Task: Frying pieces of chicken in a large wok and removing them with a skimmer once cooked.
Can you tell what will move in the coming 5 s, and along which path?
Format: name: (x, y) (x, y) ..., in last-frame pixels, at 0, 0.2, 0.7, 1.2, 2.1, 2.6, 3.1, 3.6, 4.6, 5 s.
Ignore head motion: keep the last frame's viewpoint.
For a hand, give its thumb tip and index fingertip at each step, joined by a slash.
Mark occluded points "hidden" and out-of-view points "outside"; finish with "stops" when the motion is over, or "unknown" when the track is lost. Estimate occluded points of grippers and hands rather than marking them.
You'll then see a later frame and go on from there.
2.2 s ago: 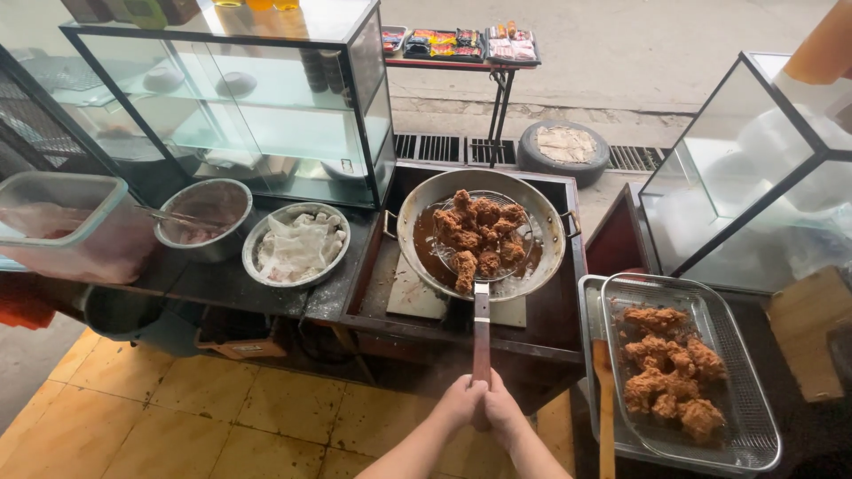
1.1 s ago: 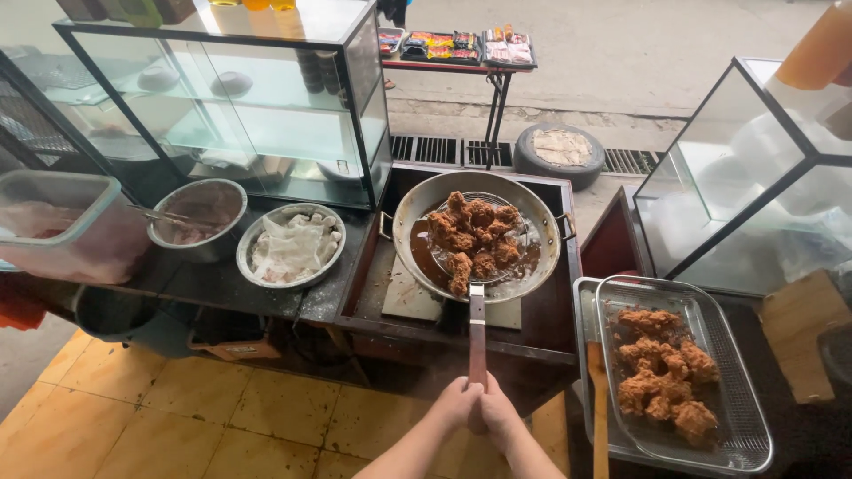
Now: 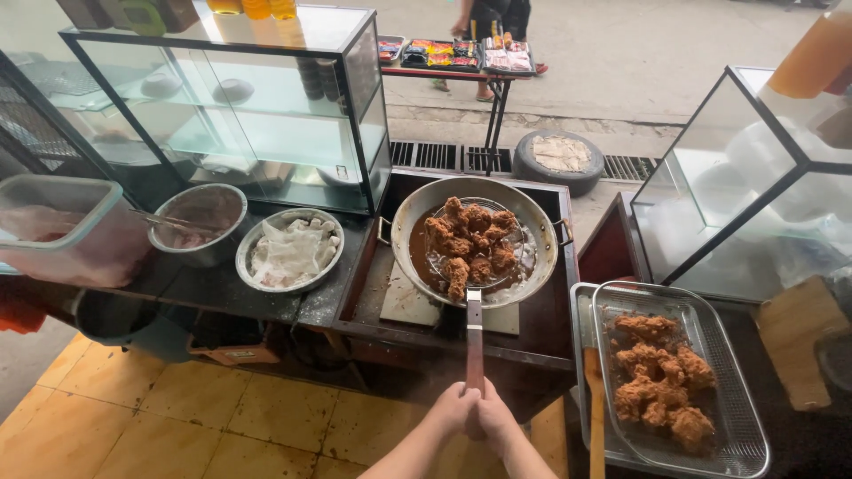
wire skimmer with wooden handle: (474, 294) (474, 294) (475, 294) (476, 294) (486, 275) (488, 243) (445, 266) stops
batch of fried chicken pieces: (471, 241) (470, 241) (472, 242) (471, 242) (478, 223) (473, 189) (443, 217) stops
left hand: (473, 395)/(479, 392) (473, 395)/(480, 393) (474, 394)/(481, 392) (474, 395)/(480, 392) (503, 344)/(506, 340) (512, 307)/(517, 306) (452, 335)/(459, 334) (443, 336)/(451, 336) stops
right hand: (470, 394)/(467, 374) (471, 394)/(466, 376) (470, 394)/(470, 375) (471, 395)/(468, 375) (496, 348)/(487, 345) (507, 310)/(492, 307) (449, 337)/(439, 336) (442, 341)/(432, 334) (434, 338)/(425, 331) (438, 341)/(426, 338)

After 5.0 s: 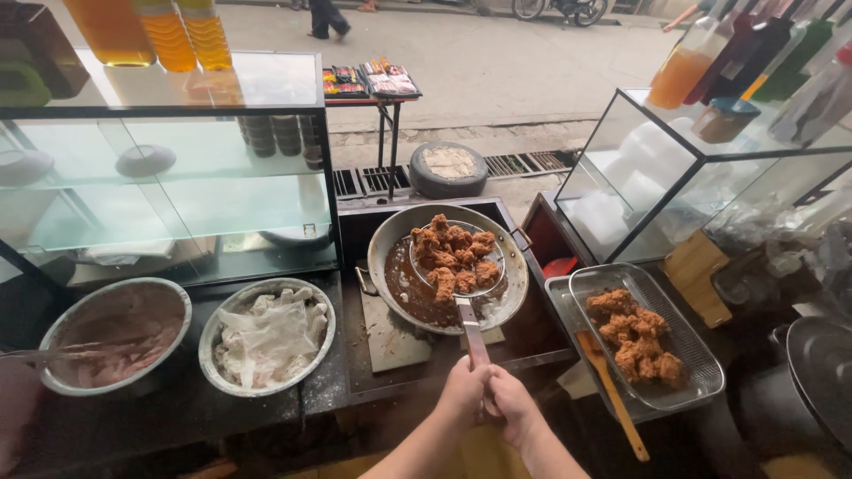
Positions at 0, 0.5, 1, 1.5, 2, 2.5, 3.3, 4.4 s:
wire skimmer with wooden handle: (465, 303) (465, 305) (490, 310) (529, 321) (515, 326) (503, 324) (733, 347) (762, 330)
batch of fried chicken pieces: (454, 257) (453, 257) (468, 260) (483, 269) (467, 273) (462, 270) (672, 288) (694, 282)
left hand: (486, 371)/(490, 367) (487, 370)/(491, 365) (508, 372)/(509, 367) (540, 369)/(543, 366) (524, 374)/(527, 370) (511, 376)/(515, 369) (618, 406)/(618, 423) (606, 395)/(607, 404)
right hand: (486, 373)/(474, 375) (486, 376)/(476, 374) (506, 377)/(497, 379) (541, 374)/(531, 376) (526, 381)/(518, 385) (514, 384)/(504, 383) (750, 446)/(724, 424) (803, 451)/(777, 417)

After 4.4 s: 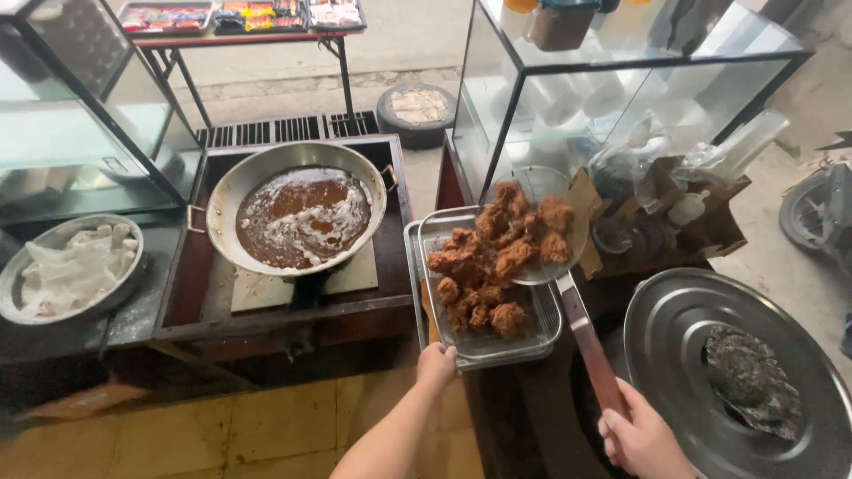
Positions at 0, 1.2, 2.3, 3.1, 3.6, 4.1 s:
wire skimmer with wooden handle: (566, 283) (585, 273) (553, 320) (556, 327) (552, 347) (552, 347)
batch of fried chicken pieces: (523, 229) (520, 229) (493, 263) stops
left hand: (451, 349)/(452, 358) (448, 351)/(452, 359) (458, 358)/(459, 363) (442, 378)/(442, 383) outside outside
right hand: (610, 418)/(602, 382) (634, 417)/(631, 376) (562, 442)/(577, 406) (557, 441)/(583, 405) outside outside

